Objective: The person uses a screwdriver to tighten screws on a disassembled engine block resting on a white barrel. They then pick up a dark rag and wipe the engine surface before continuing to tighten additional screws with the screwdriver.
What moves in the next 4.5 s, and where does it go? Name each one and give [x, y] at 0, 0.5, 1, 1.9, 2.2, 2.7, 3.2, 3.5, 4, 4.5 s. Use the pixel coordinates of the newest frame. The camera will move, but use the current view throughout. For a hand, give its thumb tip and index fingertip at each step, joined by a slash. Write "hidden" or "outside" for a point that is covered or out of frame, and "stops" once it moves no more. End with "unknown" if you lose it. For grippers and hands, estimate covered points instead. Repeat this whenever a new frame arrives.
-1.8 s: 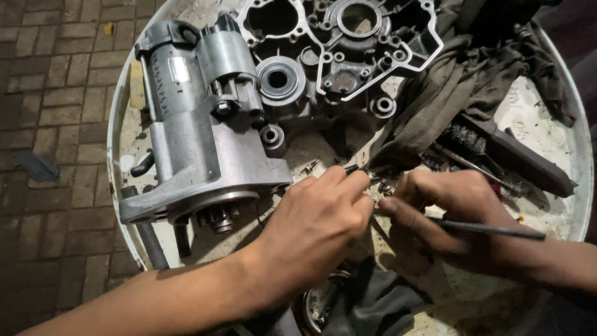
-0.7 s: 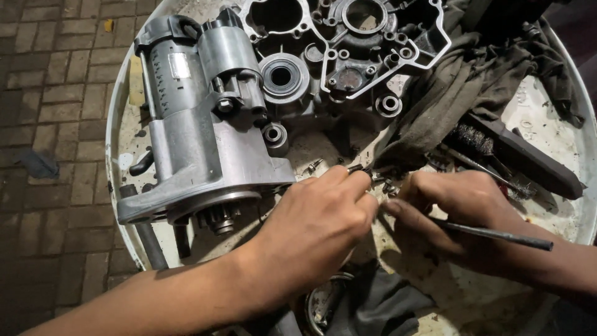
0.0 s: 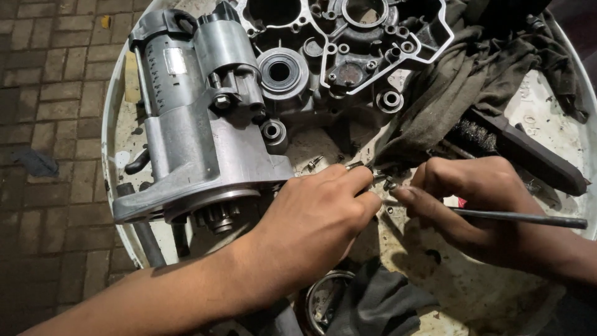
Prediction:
thin metal screwdriver: [487, 215] [476, 203] [488, 217] [487, 238] [489, 238] [519, 246] [504, 281] [498, 272] [491, 266] [491, 271]
left hand: [353, 209]/[353, 214] [369, 214]/[358, 217] [368, 212]/[354, 218] [373, 216]/[355, 223] [371, 216]/[357, 222] [376, 232]/[363, 213] [361, 214]/[372, 205] [358, 213]/[361, 213] [372, 215]/[357, 217] [367, 214]/[350, 218]
right hand: [401, 196]/[422, 217] [392, 200]/[417, 210] [398, 211]/[423, 217] [397, 225]/[425, 228] [399, 224]/[429, 227] [421, 240]/[455, 226] [449, 271]/[455, 258] [451, 277]/[453, 252] [442, 269]/[445, 249] [442, 263]/[448, 257]

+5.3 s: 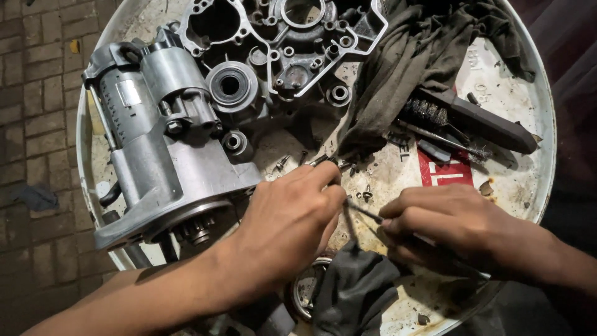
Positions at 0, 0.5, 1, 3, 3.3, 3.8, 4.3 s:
thin metal screwdriver: [417, 239] [419, 234] [421, 234] [356, 210] stops
left hand: [340, 203]/[320, 209] [330, 204]/[325, 204] [339, 207]/[322, 208] [402, 95]/[379, 110] outside outside outside
right hand: [388, 241]/[398, 230] [394, 237]/[396, 227] [389, 236]/[399, 231] outside outside outside outside

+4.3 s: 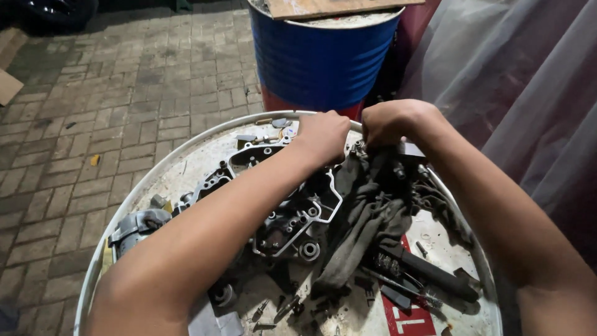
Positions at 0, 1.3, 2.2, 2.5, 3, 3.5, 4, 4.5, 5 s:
olive-dark crumpled rag: [366, 222] [366, 222] [366, 222] [366, 222] [366, 222] [366, 222] [366, 222] [366, 222] [353, 239]
handful of small bolts: hidden hidden hidden [358, 138] [367, 317] outside stops
left hand: [335, 148]/[341, 136] [334, 138]/[335, 125] [328, 132]/[331, 126] [326, 125]/[333, 126] [335, 145]/[344, 140] [332, 141]/[346, 130] [326, 156]/[337, 148] [338, 141]/[343, 142] [367, 171]/[373, 166]
right hand: [372, 152]/[380, 150] [351, 160]/[344, 141] [350, 153]/[347, 148] [349, 138]/[347, 139] outside/[370, 326] [367, 150]/[353, 146] [361, 154]/[363, 148] [361, 250]/[364, 241] [351, 198]/[343, 175]

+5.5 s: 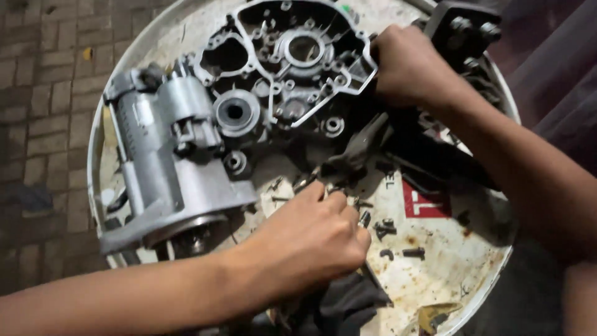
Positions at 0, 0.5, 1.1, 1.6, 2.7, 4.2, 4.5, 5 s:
thin metal screwdriver: [370, 275] [370, 275] [370, 275] [370, 275] hidden [380, 273] [382, 262] [379, 267]
olive-dark crumpled rag: [387, 126] [387, 122] [386, 118] [390, 121] [367, 125] stops
left hand: [344, 233]/[338, 237] [326, 231]/[326, 235] [361, 49]/[360, 49] [356, 46]/[366, 50] [326, 269]/[317, 243] [305, 236]/[291, 249] stops
right hand: [385, 80]/[389, 76] [388, 75]/[396, 81] [381, 50]/[390, 50] [381, 63]/[387, 60] [364, 254]/[374, 242] [364, 266]/[369, 267] [367, 266]/[371, 259] [367, 262]/[375, 265]

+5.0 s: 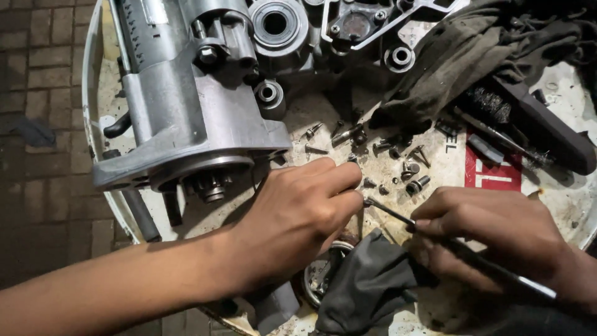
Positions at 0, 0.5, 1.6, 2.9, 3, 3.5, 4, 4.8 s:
thin metal screwdriver: [456, 246] [454, 263] [466, 221] [471, 188] [469, 191] [462, 244] [459, 247] [454, 254]
left hand: [343, 196]/[328, 215] [347, 196]/[329, 214] [348, 194]/[329, 215] [353, 202]/[334, 206] [357, 204]/[340, 203] [361, 207]/[343, 200] [357, 197]/[329, 209] [347, 198]/[332, 207]
right hand: [426, 237]/[436, 242] [417, 254]/[436, 253] [423, 215]/[421, 213] [420, 186]/[428, 195] [416, 193]/[418, 193] [402, 226]/[439, 231] [402, 224]/[441, 236] [403, 228]/[442, 236]

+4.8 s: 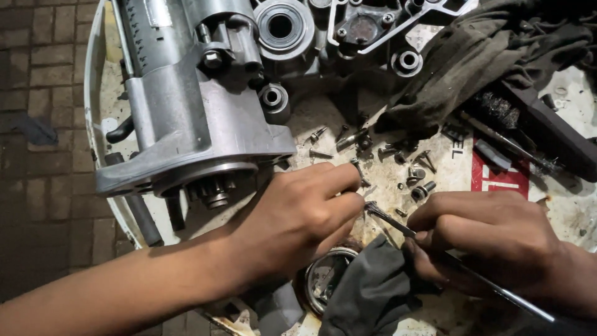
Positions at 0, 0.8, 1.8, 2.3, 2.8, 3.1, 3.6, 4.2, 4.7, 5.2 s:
thin metal screwdriver: [461, 266] [448, 274] [462, 266] [463, 268] [467, 238] [469, 240] [474, 247] [468, 234] [481, 202] [468, 167]
left hand: [353, 206]/[337, 215] [356, 206]/[332, 222] [357, 201]/[333, 226] [358, 205]/[334, 227] [358, 201]/[332, 224] [360, 201]/[337, 222] [359, 201]/[334, 223] [357, 203]/[334, 224] [355, 196]/[332, 217] [344, 200]/[327, 209]
right hand: [410, 239]/[450, 248] [404, 255]/[439, 255] [408, 237]/[440, 251] [405, 237]/[443, 250] [394, 234]/[436, 237] [394, 232]/[431, 234] [395, 236]/[432, 247] [391, 244]/[432, 245] [408, 198]/[430, 198] [401, 186]/[395, 170]

